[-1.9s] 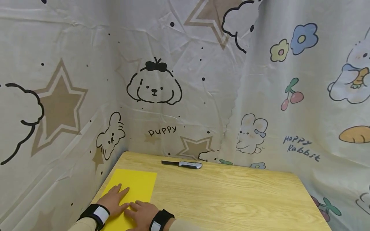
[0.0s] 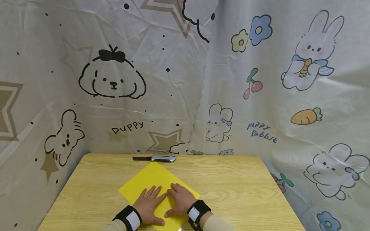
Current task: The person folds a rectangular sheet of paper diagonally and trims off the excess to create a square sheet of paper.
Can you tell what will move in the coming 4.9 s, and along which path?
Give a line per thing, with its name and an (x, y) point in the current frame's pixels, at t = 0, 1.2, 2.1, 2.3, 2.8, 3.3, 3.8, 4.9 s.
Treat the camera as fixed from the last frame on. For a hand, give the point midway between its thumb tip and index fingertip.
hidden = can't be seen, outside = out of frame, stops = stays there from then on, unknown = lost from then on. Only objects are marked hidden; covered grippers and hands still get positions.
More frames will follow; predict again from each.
yellow sheet of paper: (160, 194) (154, 191) (151, 190) (150, 187) (150, 183) stops
left hand: (163, 204) (158, 200) (150, 201) (150, 199) (147, 186) (145, 181) (152, 184) (153, 188)
right hand: (162, 199) (158, 200) (161, 198) (166, 190) (169, 173) (155, 186) (152, 186) (156, 193)

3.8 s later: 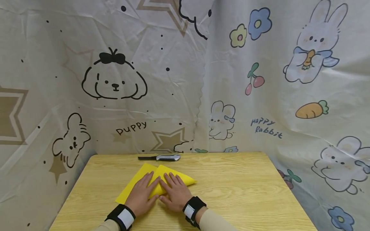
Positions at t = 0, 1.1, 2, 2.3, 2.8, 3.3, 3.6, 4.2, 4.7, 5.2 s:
left hand: (157, 183) (158, 187) (158, 189) (158, 189) (158, 189) (158, 189) (158, 189) (159, 189) (174, 196) (170, 197)
right hand: (157, 185) (161, 191) (161, 193) (160, 193) (160, 195) (167, 189) stops

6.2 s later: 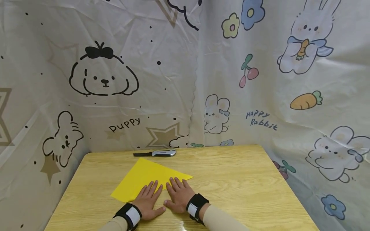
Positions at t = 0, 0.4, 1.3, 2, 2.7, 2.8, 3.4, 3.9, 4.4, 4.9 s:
yellow sheet of paper: (147, 178) (147, 178) (147, 178) (147, 179) (159, 196) (159, 198) stops
right hand: (162, 189) (172, 186) unknown

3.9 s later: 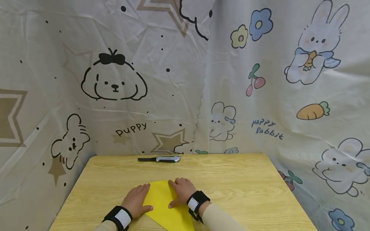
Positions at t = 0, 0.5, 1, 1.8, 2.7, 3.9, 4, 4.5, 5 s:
yellow sheet of paper: (164, 205) (164, 205) (165, 205) (165, 204) (167, 184) (169, 178) (168, 178) (168, 179) (172, 183)
left hand: (150, 193) (151, 193) (153, 192) (150, 187) (141, 174) (142, 168) (141, 167) (141, 168) (140, 165)
right hand: (166, 190) (167, 191) (168, 186) (168, 185) (175, 163) (175, 166) (175, 167) (176, 165) (176, 162)

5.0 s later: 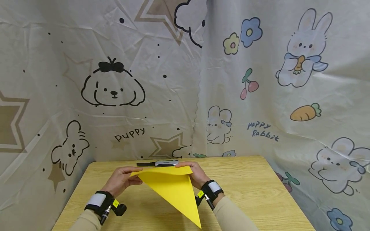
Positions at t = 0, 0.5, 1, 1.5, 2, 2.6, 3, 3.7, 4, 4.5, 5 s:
yellow sheet of paper: (171, 185) (173, 187) (170, 185) (161, 179) (162, 177) (162, 175) (161, 173) (140, 180) (139, 181) (141, 181) (156, 182)
left hand: (139, 168) (137, 169) (150, 173) (157, 169) (159, 170) (159, 170) (153, 168) (163, 172) (164, 174) (162, 174) (159, 175)
right hand: (174, 165) (176, 164) (169, 161) (168, 164) (162, 170) (163, 171) (170, 170) (165, 173) (165, 175) (166, 175) (168, 176)

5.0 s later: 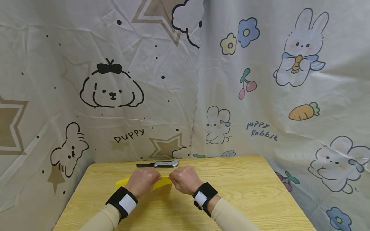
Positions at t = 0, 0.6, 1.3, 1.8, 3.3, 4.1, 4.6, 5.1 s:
yellow sheet of paper: (155, 183) (157, 182) (156, 182) (157, 181) (159, 170) stops
left hand: (158, 176) (156, 177) (152, 179) (150, 180) (148, 169) stops
right hand: (167, 176) (167, 176) (168, 176) (167, 177) (167, 168) (168, 165) (170, 165) (172, 165)

